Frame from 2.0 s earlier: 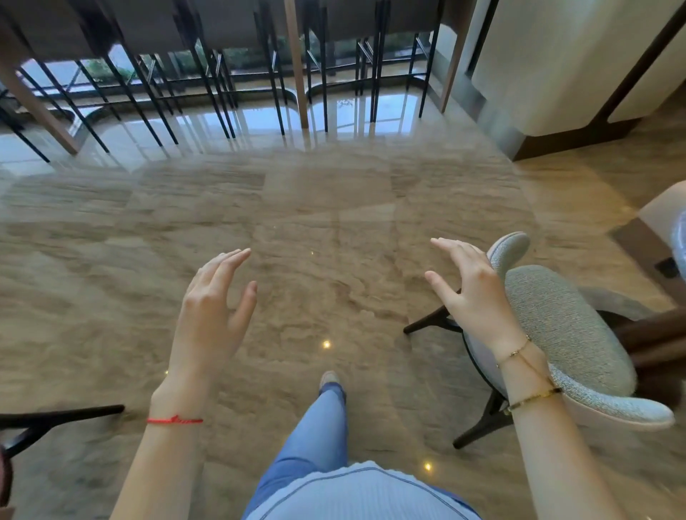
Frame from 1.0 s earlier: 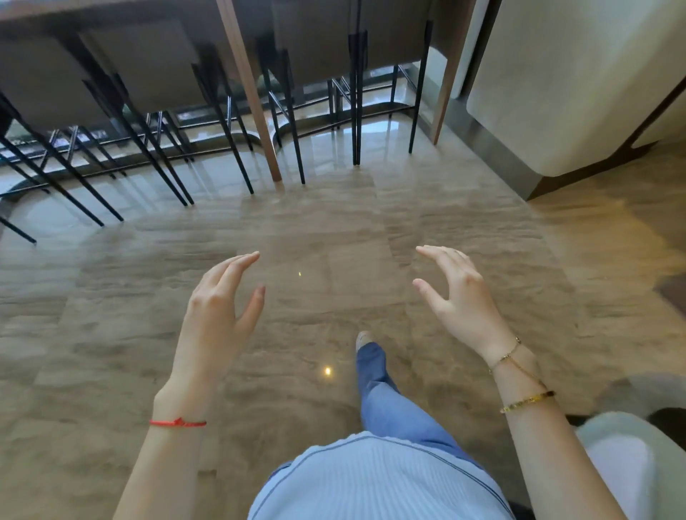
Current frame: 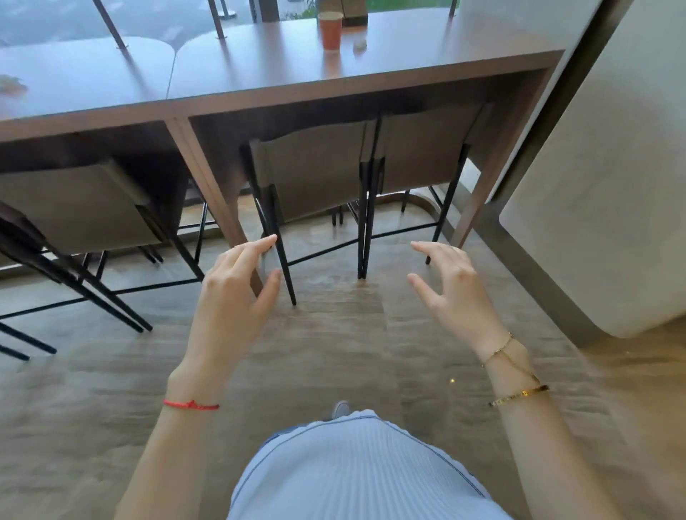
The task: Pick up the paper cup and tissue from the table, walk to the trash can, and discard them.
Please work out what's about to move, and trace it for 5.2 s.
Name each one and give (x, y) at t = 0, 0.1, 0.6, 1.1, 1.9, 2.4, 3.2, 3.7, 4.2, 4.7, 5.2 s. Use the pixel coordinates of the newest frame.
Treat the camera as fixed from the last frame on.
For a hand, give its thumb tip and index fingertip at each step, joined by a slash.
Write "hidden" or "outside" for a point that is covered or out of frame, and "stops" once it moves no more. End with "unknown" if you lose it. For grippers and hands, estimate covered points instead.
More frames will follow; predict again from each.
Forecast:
red paper cup: (330, 30) (330, 30) (330, 30) (330, 30) (330, 23) (307, 55) (214, 255) outside hidden hidden hidden
crumpled white tissue: (359, 45) (359, 45) (359, 45) (359, 45) (361, 38) (348, 63) (232, 196) (115, 441) outside hidden hidden
left hand: (277, 273)/(271, 239) (287, 222)/(280, 191) (324, 98)/(316, 78) (339, 36)/(319, 10) (337, 36)/(321, 27) (323, 70)/(297, 55) (246, 252)/(206, 265) outside unknown
right hand: (411, 276)/(414, 244) (408, 228)/(411, 201) (398, 111)/(398, 94) (380, 36)/(377, 27) (362, 36)/(359, 38) (349, 62)/(345, 55) (236, 200)/(219, 194) (122, 444)/(92, 458) outside unknown

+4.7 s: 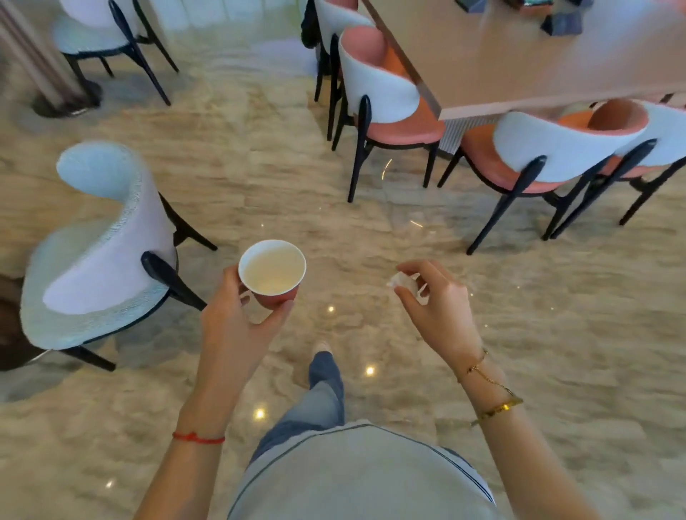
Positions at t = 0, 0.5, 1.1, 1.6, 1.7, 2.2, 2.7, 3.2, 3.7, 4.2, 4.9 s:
red paper cup: (272, 273) (219, 85) outside outside outside outside outside outside outside outside hidden
crumpled white tissue: (404, 283) (320, 106) outside outside outside outside outside outside outside outside hidden
left hand: (297, 304)/(260, 269) (240, 113)/(212, 90) outside outside outside outside outside outside outside outside outside
right hand: (400, 288)/(401, 270) (318, 112)/(317, 101) outside outside outside outside outside outside outside outside outside

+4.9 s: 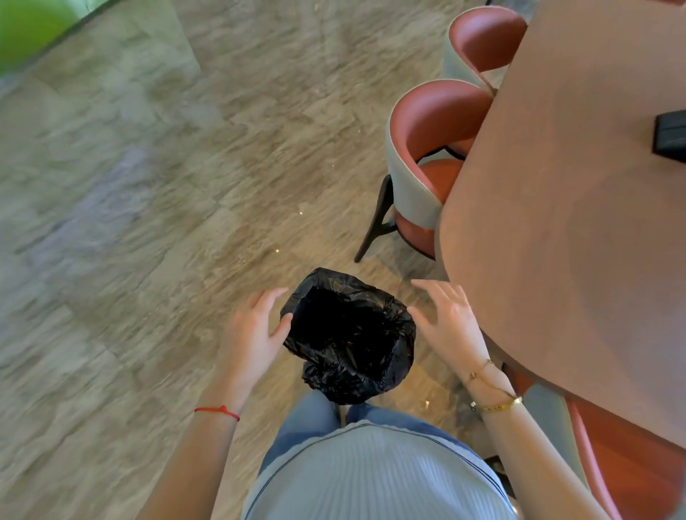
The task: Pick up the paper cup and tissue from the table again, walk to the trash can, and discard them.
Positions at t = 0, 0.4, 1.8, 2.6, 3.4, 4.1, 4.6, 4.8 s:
left hand: (291, 314)/(287, 288) (312, 350)/(319, 323) outside unknown
right hand: (412, 306)/(414, 282) (442, 383)/(456, 355) unknown

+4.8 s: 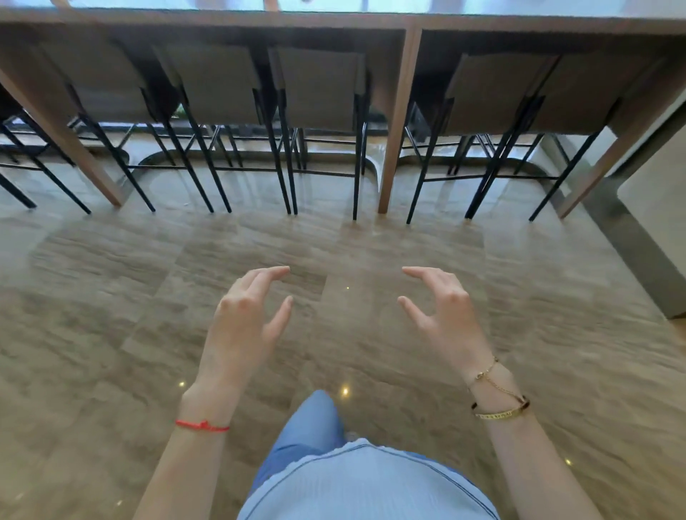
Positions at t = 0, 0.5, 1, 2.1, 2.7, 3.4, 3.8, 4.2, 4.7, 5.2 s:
red paper cup: hidden outside outside outside outside (245, 23) (234, 65) (241, 138) (296, 272) outside
crumpled white tissue: hidden outside outside outside outside (288, 10) (258, 40) (233, 101) (234, 227) outside
left hand: (289, 301)/(286, 271) (292, 142)/(290, 126) (281, 74)/(279, 62) outside outside (262, 20)/(240, 8) (253, 60)/(229, 51) (260, 126)/(241, 129) (300, 247)/(299, 268) outside
right hand: (401, 301)/(405, 272) (361, 148)/(364, 131) (342, 77)/(344, 65) outside outside (288, 6)/outside (262, 40)/(255, 31) (239, 102)/(229, 95) (240, 224)/(227, 222) outside

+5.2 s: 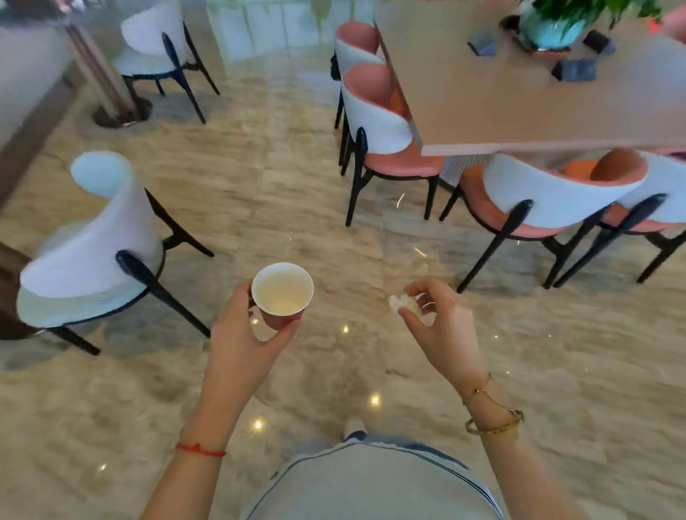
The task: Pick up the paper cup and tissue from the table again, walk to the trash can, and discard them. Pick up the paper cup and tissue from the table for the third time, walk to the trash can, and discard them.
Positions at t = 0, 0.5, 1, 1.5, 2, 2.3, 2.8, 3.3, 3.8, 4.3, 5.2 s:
red paper cup: (282, 295) (235, 155) (229, 47) outside outside outside outside outside outside outside hidden
crumpled white tissue: (403, 303) (318, 165) (294, 73) (296, 13) outside outside outside outside outside outside hidden
left hand: (303, 321)/(271, 284) (251, 175)/(224, 153) (240, 65)/(224, 46) (256, 5)/outside outside outside outside outside outside outside outside
right hand: (401, 311)/(407, 295) (317, 171)/(318, 159) (294, 79)/(295, 69) (296, 17)/(297, 9) outside outside outside outside outside outside outside

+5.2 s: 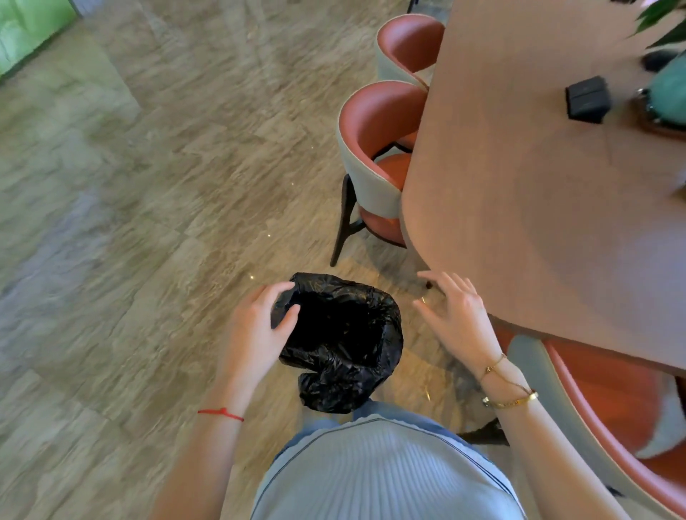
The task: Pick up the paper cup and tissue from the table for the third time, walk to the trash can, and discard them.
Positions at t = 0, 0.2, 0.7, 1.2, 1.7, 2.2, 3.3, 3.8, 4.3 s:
left hand: (297, 306)/(294, 286) (309, 342)/(311, 316) (456, 474)/(474, 442) outside outside unknown
right hand: (416, 301)/(419, 275) (436, 362)/(448, 333) outside outside outside unknown

